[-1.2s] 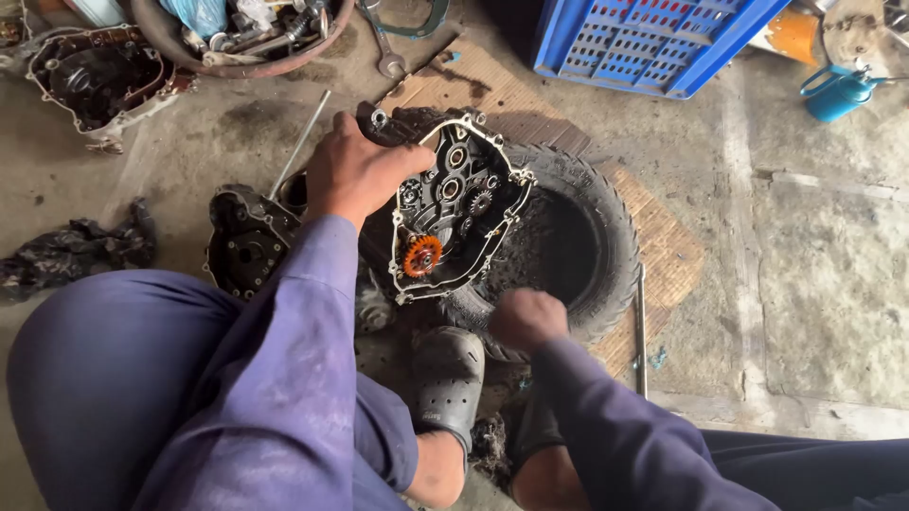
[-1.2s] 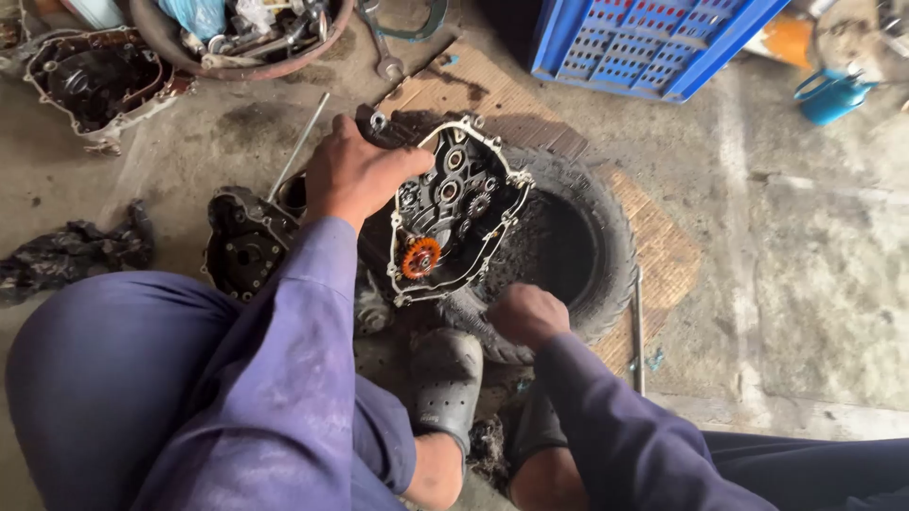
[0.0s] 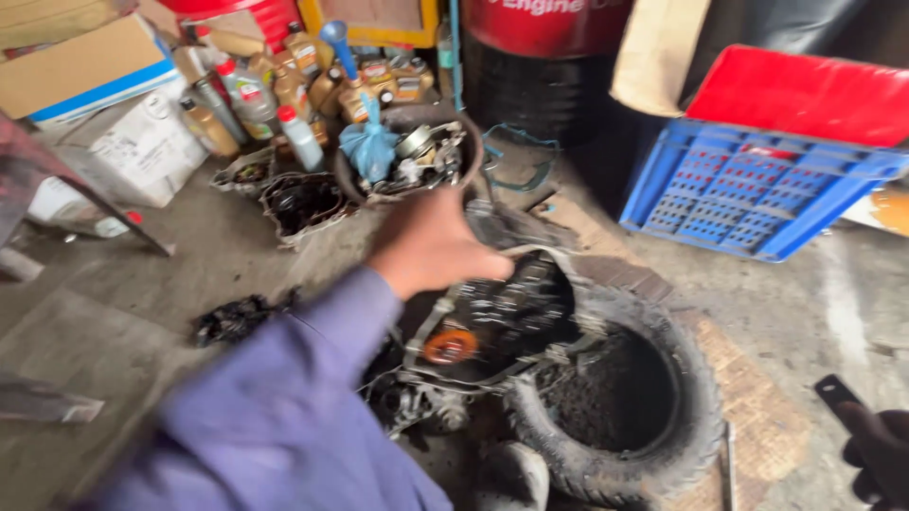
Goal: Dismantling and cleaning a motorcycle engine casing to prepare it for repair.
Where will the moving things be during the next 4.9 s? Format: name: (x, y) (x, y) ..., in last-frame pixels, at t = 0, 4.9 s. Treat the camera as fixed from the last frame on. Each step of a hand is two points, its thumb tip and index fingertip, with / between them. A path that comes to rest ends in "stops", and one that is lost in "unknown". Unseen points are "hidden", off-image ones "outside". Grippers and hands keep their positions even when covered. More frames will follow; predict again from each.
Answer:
crankcase half with orange gear: (490, 324) (327, 345)
silver engine clutch cover with oily black interior: (304, 206) (164, 262)
left hand: (501, 270)/(469, 232) (218, 301)/(228, 302)

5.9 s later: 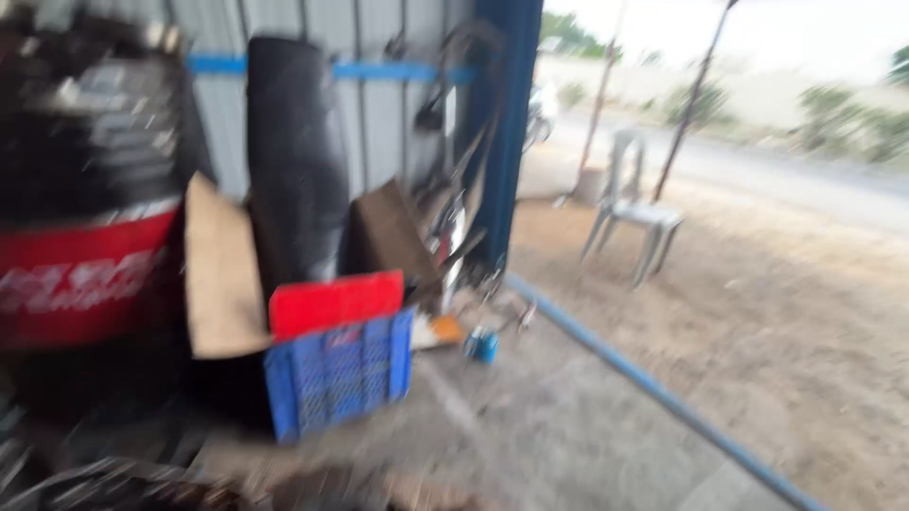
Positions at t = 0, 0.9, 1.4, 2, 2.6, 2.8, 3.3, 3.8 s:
silver engine clutch cover with oily black interior: hidden (409, 328) (449, 320) (476, 341) (491, 349) (476, 383) (456, 373) (453, 369)
flat metal scraper blade: hidden (560, 339) (574, 317) (585, 306) (613, 297) (589, 302) (660, 289) (650, 287)
left hand: (165, 476)/(149, 490) (358, 322)/(337, 347) (359, 340)/(344, 377) (376, 371)/(362, 405) (398, 366)/(381, 369) (414, 383)/(413, 363) (384, 383)/(387, 350) (383, 385)/(385, 352)
right hand: (474, 439)/(475, 443) (568, 354)/(569, 368) (568, 322)/(560, 327) (582, 325)/(556, 300) (613, 315)/(587, 300) (595, 323)/(570, 301) (660, 304)/(649, 302) (649, 308)/(645, 304)

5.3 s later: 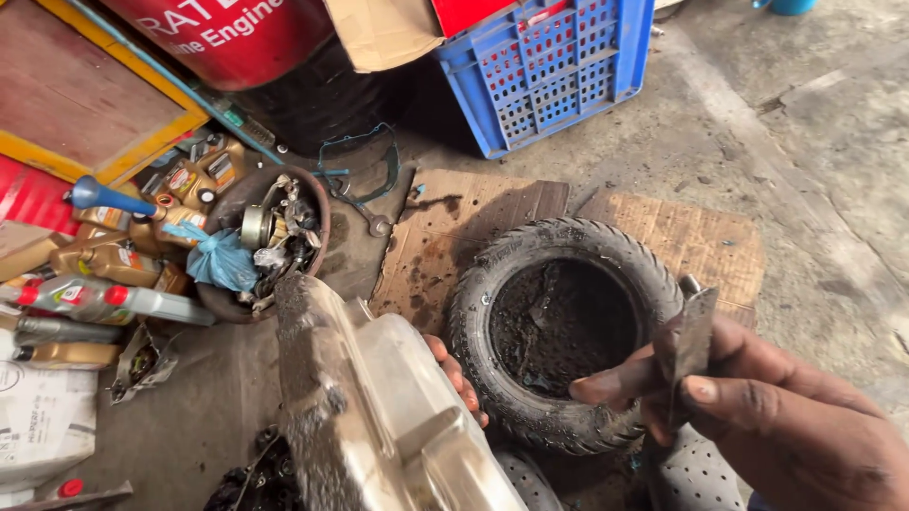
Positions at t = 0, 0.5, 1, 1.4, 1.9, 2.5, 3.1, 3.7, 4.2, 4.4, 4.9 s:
silver engine clutch cover with oily black interior: (384, 412) (445, 397) (475, 361) (485, 386) (496, 382) (498, 373) (498, 371) (495, 367) (494, 369) (498, 366) (504, 370)
flat metal scraper blade: (692, 345) (714, 321) (758, 252) (605, 370) (686, 281) (737, 293) (762, 286) (754, 280) (745, 300) (725, 318) (631, 401)
small dark metal spring: hidden hidden hidden hidden (612, 311) (656, 333) (675, 331) (668, 323) (655, 339) (638, 345) (572, 351)
left hand: (341, 416)/(428, 345) (379, 372)/(423, 354) (408, 385)/(413, 373) (421, 409)/(426, 367) (421, 408)/(428, 390) (423, 423)/(418, 402) (410, 407)/(400, 364) (423, 417)/(411, 390) (427, 413)/(418, 391) (427, 415)/(417, 393) (423, 399)/(417, 373)
right hand: (698, 377)/(662, 365) (723, 348)/(683, 330) (728, 339)/(724, 318) (571, 377)/(565, 340) (645, 319)/(634, 293) (682, 345)/(655, 313) (708, 339)/(684, 303) (701, 334)/(675, 303) (683, 354)/(670, 321) (671, 369)/(666, 335) (612, 405)/(581, 349)

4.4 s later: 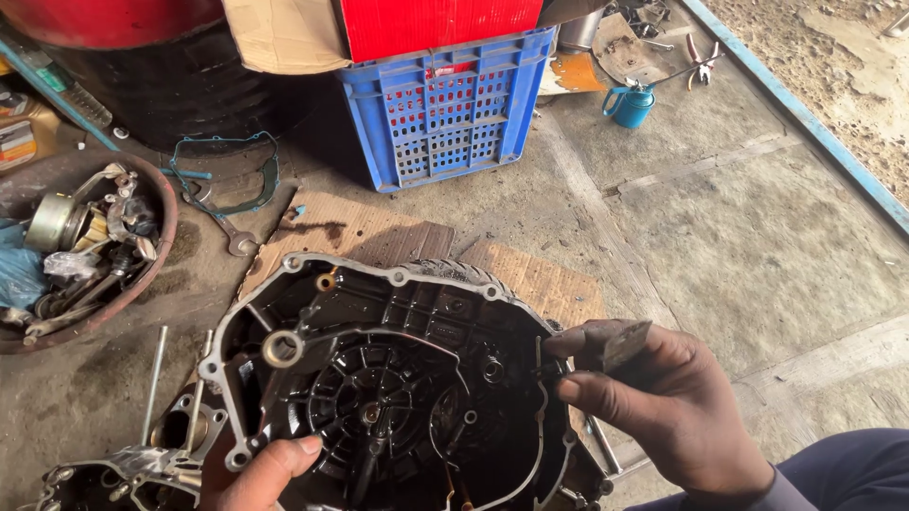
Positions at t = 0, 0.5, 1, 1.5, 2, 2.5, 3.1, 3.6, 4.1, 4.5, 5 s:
silver engine clutch cover with oily black interior: (401, 395) (408, 398) (405, 406) (407, 405) (410, 391) (404, 395) (404, 404) (420, 407) (403, 402) (369, 383) (346, 372)
flat metal scraper blade: (626, 345) (555, 421) (529, 439) (528, 408) (550, 427) (541, 411) (535, 375) (564, 313) (577, 337) (524, 409) (500, 414)
small dark metal spring: (554, 369) (501, 373) hidden hidden hidden hidden hidden hidden hidden hidden hidden
left hand: (314, 454)/(305, 427) (315, 433)/(304, 404) (318, 442)/(333, 409) (317, 443)/(328, 410) (312, 447)/(309, 386) (316, 459)/(318, 402) (312, 451)/(321, 403) (330, 440)/(340, 408) (313, 436)/(323, 410) (284, 422)/(291, 407) (268, 415)/(278, 407)
right hand: (582, 391)/(578, 360) (534, 427)/(514, 371) (517, 446)/(486, 389) (510, 423)/(508, 374) (515, 406)/(521, 363) (514, 403)/(513, 364) (510, 405)/(517, 343) (599, 330)/(590, 307) (592, 344)/(586, 324) (527, 406)/(521, 387) (521, 398)/(515, 387)

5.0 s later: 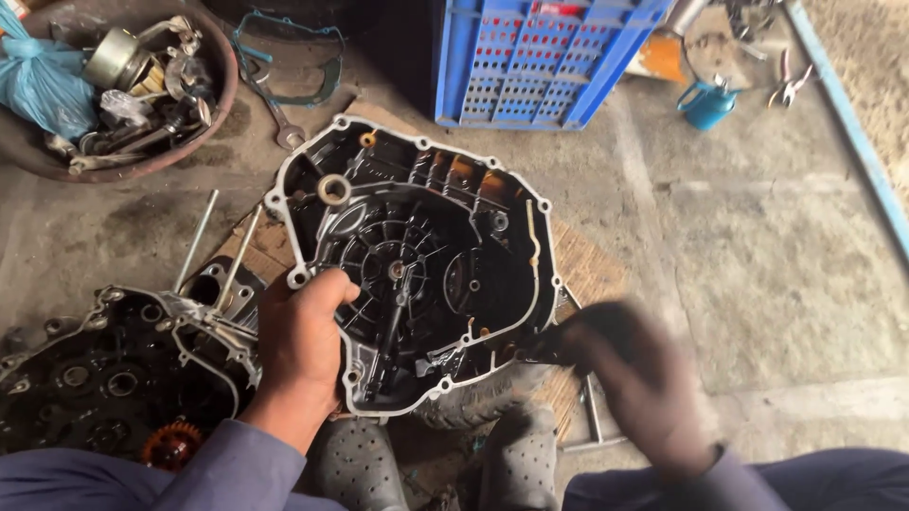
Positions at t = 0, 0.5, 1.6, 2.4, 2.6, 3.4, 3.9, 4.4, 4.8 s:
silver engine clutch cover with oily black interior: (420, 267) (417, 266) (425, 271) (460, 305) (473, 332) (506, 381) (480, 360) (426, 306) (447, 313)
flat metal scraper blade: (551, 345) (563, 327) (510, 330) (542, 295) (533, 299) (517, 285) (589, 257) (591, 252) (553, 277)
left hand: (345, 284)/(353, 279) (343, 286)/(349, 285) (356, 290)/(361, 284) (389, 309)/(386, 322) (408, 324)/(411, 325) (455, 383)/(448, 375) (436, 360)/(429, 334) (390, 315)/(349, 226) (400, 345)/(397, 288)
right hand: (577, 335)/(571, 326) (582, 315)/(582, 307) (514, 324)/(513, 320) (560, 295)/(560, 286) (547, 297)/(549, 285) (530, 292)/(534, 276) (594, 259)/(588, 254) (607, 248)/(608, 245) (567, 268)/(572, 257)

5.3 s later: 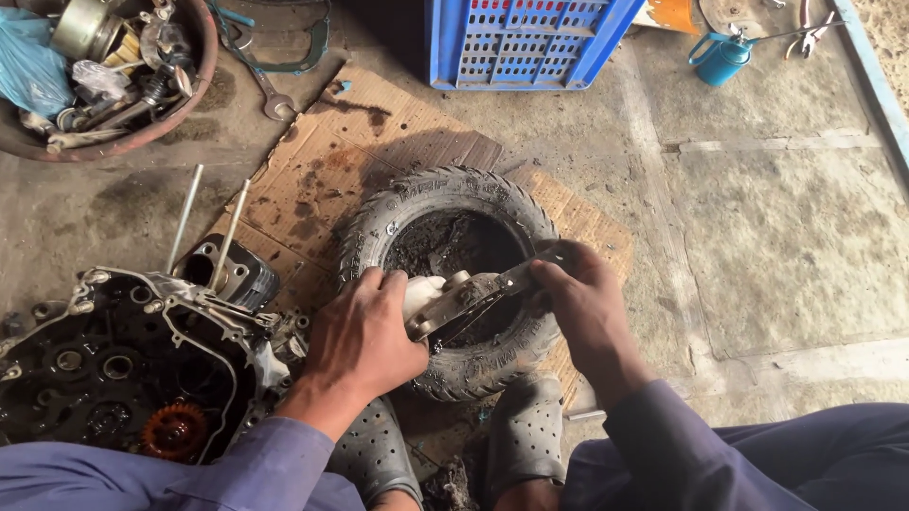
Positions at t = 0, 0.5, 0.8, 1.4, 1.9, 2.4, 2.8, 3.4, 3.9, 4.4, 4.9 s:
flat metal scraper blade: (528, 273) (530, 270) (517, 275) (523, 272) (522, 266) (535, 266) (516, 274) (515, 269) (514, 258) (520, 245) (502, 262)
left hand: (402, 336)/(398, 295) (402, 332)/(399, 302) (408, 335)/(405, 296) (414, 330)/(409, 293) (415, 332)/(413, 290) (413, 329)/(412, 292) (412, 328)/(409, 291) (414, 329)/(410, 288) (418, 330)/(409, 292) stops
right hand: (539, 263)/(536, 246) (545, 261)/(541, 245) (533, 268)/(527, 253) (533, 265)/(532, 248) (533, 255)/(539, 238) (549, 254)/(553, 237) (531, 263)/(529, 247) (530, 259)/(531, 244) (523, 247)/(528, 227) (517, 252)/(532, 227) (505, 255)/(524, 229)

